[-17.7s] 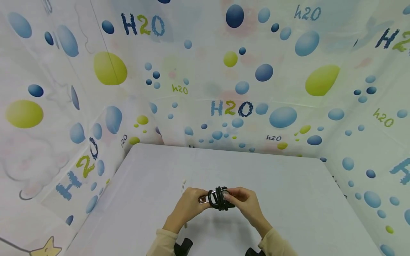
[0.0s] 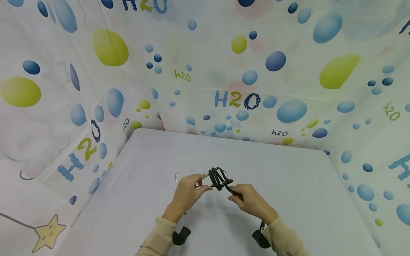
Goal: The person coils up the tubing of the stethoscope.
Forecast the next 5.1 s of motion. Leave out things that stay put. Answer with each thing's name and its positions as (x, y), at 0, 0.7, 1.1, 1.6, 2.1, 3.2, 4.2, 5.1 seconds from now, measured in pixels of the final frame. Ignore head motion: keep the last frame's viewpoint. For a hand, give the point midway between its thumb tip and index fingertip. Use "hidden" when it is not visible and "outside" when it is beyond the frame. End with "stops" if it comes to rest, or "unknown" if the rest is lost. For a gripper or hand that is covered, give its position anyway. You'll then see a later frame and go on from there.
black and silver stethoscope: (218, 179) (220, 200) (216, 185) (223, 206) (222, 196) (214, 176) (219, 185) (215, 167)
left hand: (204, 184) (209, 200) (205, 192) (210, 207) (209, 200) (204, 178) (210, 189) (205, 171)
right hand: (223, 195) (215, 201) (212, 201) (215, 193) (217, 194) (220, 180) (220, 184) (227, 170)

